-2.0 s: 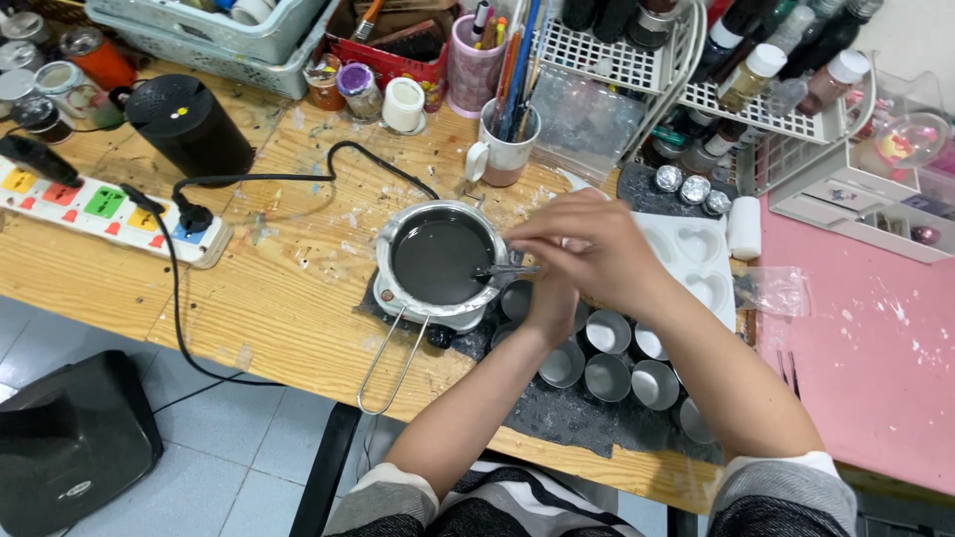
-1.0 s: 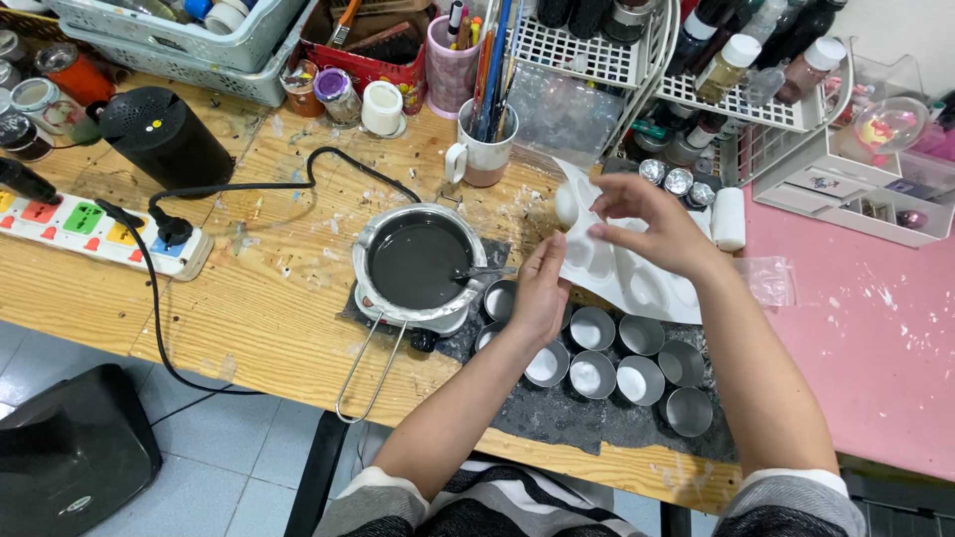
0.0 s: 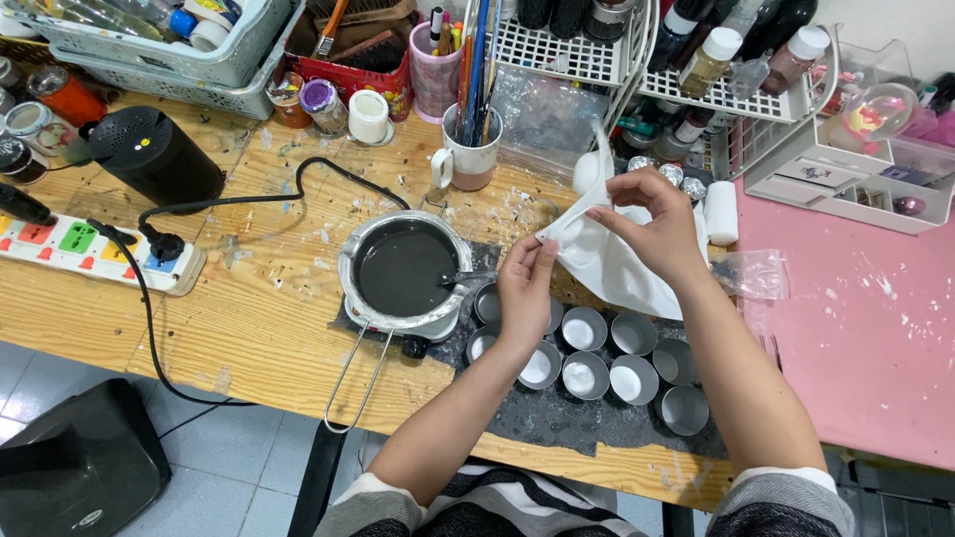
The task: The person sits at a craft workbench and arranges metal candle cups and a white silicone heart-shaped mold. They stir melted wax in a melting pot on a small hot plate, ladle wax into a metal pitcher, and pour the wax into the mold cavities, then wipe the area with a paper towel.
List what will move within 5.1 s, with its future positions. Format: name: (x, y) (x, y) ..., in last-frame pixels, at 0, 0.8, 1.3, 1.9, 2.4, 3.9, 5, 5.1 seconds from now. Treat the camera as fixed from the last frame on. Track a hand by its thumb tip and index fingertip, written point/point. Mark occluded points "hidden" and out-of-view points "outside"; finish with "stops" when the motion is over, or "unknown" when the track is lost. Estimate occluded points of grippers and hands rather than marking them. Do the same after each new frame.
white silicone heart mold: (619, 246) (608, 246) (600, 245) (596, 241) (603, 236) (589, 233) stops
left hand: (551, 244)/(554, 236) (555, 255)/(552, 223) (584, 290)/(566, 271) (589, 293)/(570, 270) (620, 285)/(616, 232) (618, 272)/(618, 215) (589, 251)/(596, 233) (588, 260)/(594, 239)
right hand: (593, 215)/(605, 189) (651, 241)/(656, 235) (686, 268)/(693, 243) (626, 217)/(634, 186) (637, 200)/(647, 192) (630, 188)/(641, 182) (641, 187)/(647, 175) (655, 196)/(664, 179)

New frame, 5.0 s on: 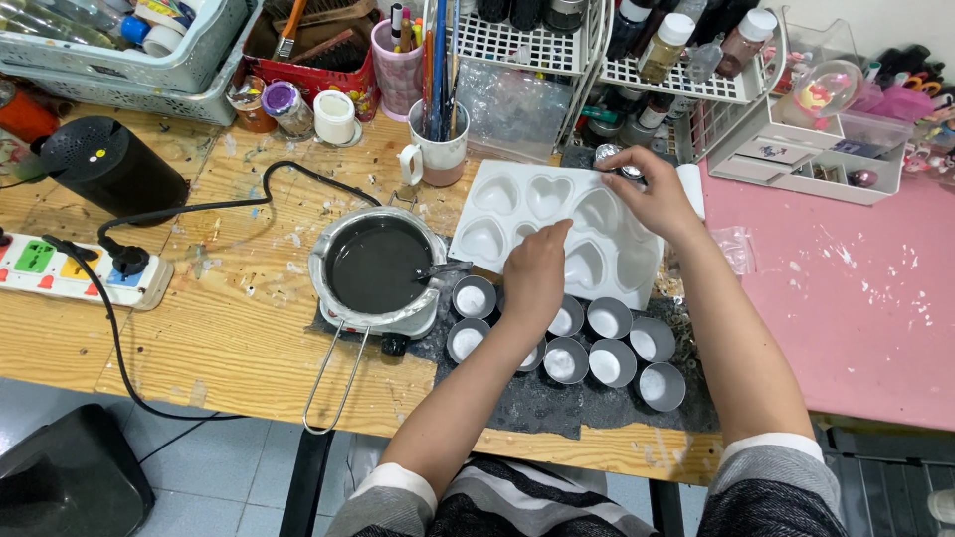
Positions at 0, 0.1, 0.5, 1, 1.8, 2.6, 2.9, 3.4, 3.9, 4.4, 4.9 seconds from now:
left hand: (560, 244)/(566, 225) (560, 254)/(565, 232) (561, 279)/(571, 250) (610, 406)/(621, 356) (613, 436)/(620, 414) (607, 424)/(607, 399) (597, 431)/(601, 402) (595, 437)/(599, 404) (564, 429)/(563, 395) (553, 424)/(550, 394) (553, 424)/(548, 389)
right hand: (606, 178)/(611, 166) (621, 186)/(628, 169) (652, 256)/(664, 229) (643, 413)/(657, 348) (672, 336)/(679, 333) (641, 398)/(661, 393) (627, 403)/(656, 387) (620, 395)/(626, 386) (577, 397)/(580, 386) (575, 379)/(577, 364) (565, 320)/(574, 316)

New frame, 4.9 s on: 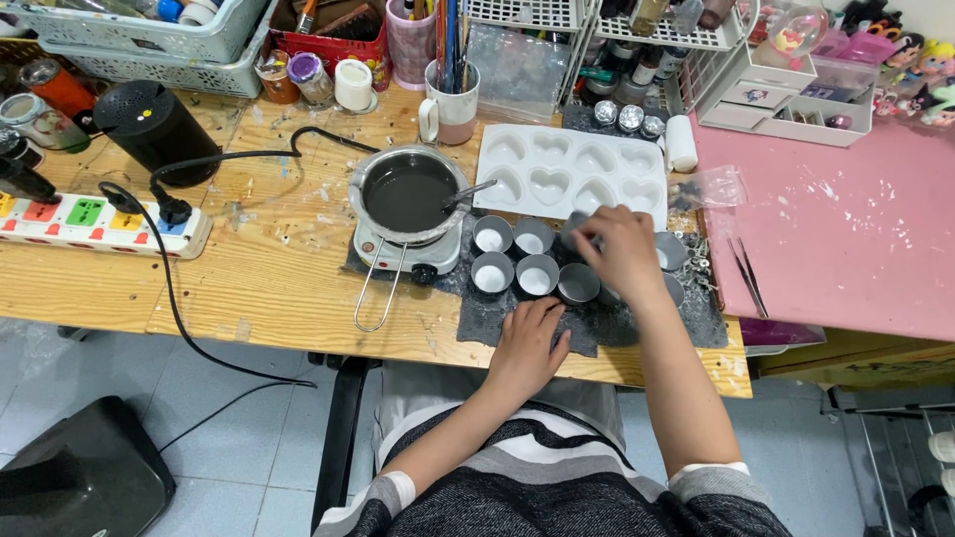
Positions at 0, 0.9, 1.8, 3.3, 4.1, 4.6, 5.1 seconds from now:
small metal candle cup: (533, 237) (528, 233) (550, 194) (570, 267) (566, 256) (532, 197) (387, 178)
left hand: (567, 336)/(560, 306) (553, 339)/(546, 309) (551, 339)/(546, 309) (551, 277)/(550, 270) (408, 216)/(406, 200) (376, 273)/(361, 244) (325, 284)/(312, 263)
right hand: (573, 243)/(580, 241) (525, 245)/(534, 244) (563, 194)/(567, 197) (597, 260)/(585, 258) (603, 257)/(593, 252) (566, 204)/(563, 204) (397, 194)/(402, 187)

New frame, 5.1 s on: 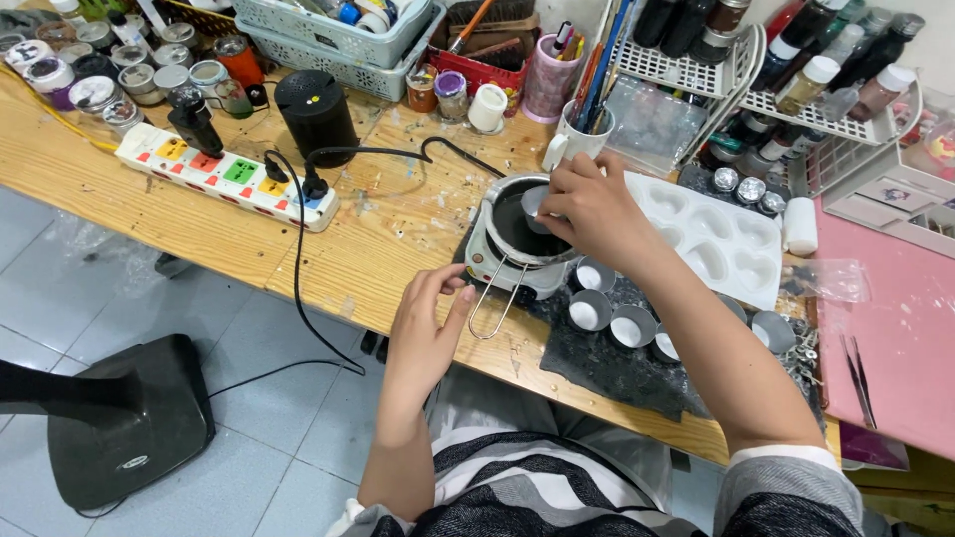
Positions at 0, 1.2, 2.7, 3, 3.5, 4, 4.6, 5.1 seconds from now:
metal spoon: (587, 233) (587, 233) (577, 233) (585, 216) (576, 221) (588, 211) stops
left hand: (471, 291)/(459, 268) (521, 212)/(517, 209) (521, 197)/(515, 200) (519, 199)/(512, 202) (521, 197)/(516, 201) (520, 197)/(516, 199) (526, 192)/(520, 197) (525, 188)/(519, 191)
right hand: (545, 224)/(551, 218) (598, 194)/(628, 167) (598, 206)/(598, 211) (632, 185)/(624, 192) (592, 189)/(591, 201) (636, 164)/(626, 172) (615, 175)/(607, 184) (623, 174)/(614, 182)

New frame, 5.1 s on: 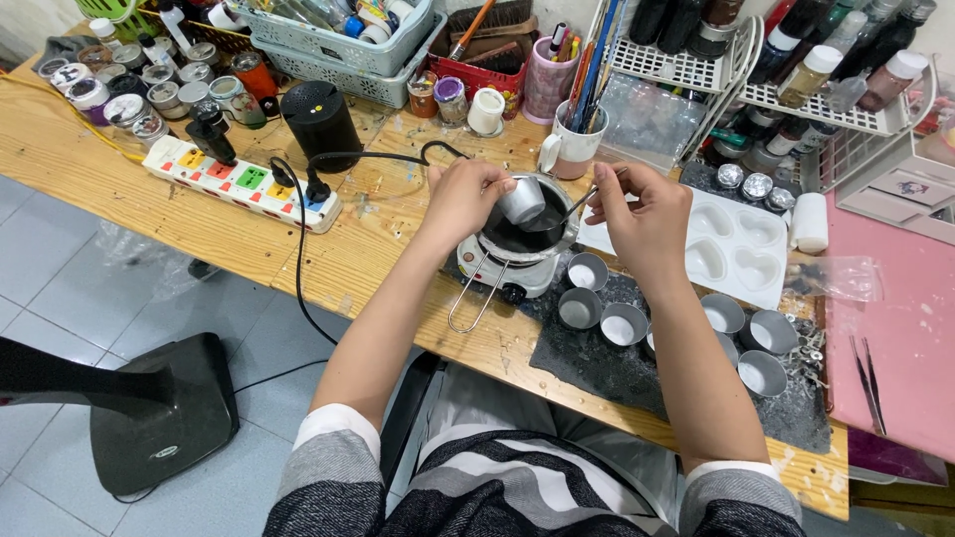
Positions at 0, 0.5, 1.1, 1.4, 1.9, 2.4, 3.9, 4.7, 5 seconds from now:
small metal candle cup: (521, 200) (519, 197) (521, 200) (521, 199) (520, 195) (518, 189) stops
left hand: (512, 185)/(508, 188) (511, 186)/(508, 189) (511, 187)/(507, 190) (511, 185)/(507, 188) (514, 180)/(508, 189) (510, 172)/(502, 180) (509, 169)/(509, 172) stops
right hand: (599, 167)/(592, 176) (599, 171)/(593, 179) (613, 166)/(606, 180) (611, 169)/(603, 179) (593, 201)/(594, 209) (605, 220)/(610, 225) (612, 244)/(618, 241) (609, 263)/(611, 260) (612, 247)/(617, 246)

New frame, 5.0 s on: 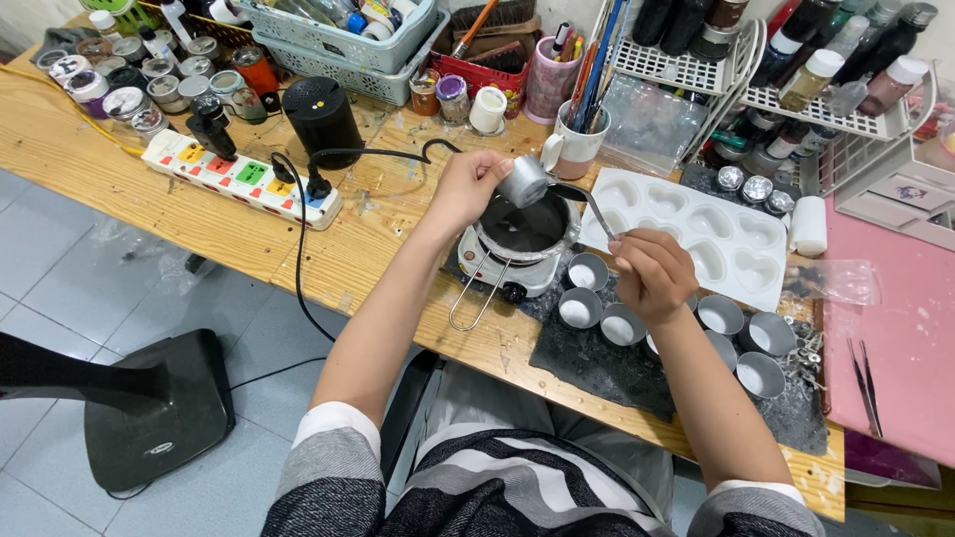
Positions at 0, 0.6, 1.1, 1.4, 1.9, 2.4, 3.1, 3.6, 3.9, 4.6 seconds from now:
metal spoon: (591, 204) (573, 219) (581, 210) (583, 212) (570, 216) (595, 198) (586, 205) (565, 224) (581, 204) (561, 225)
right hand: (615, 246)/(620, 245) (597, 264)/(601, 260) (612, 252)/(616, 250) (610, 260)/(613, 259) (600, 258)/(605, 257) (624, 250)/(629, 247) (618, 259)/(621, 255) (592, 269)/(593, 267) (606, 262)/(609, 257) (580, 272)/(582, 265)

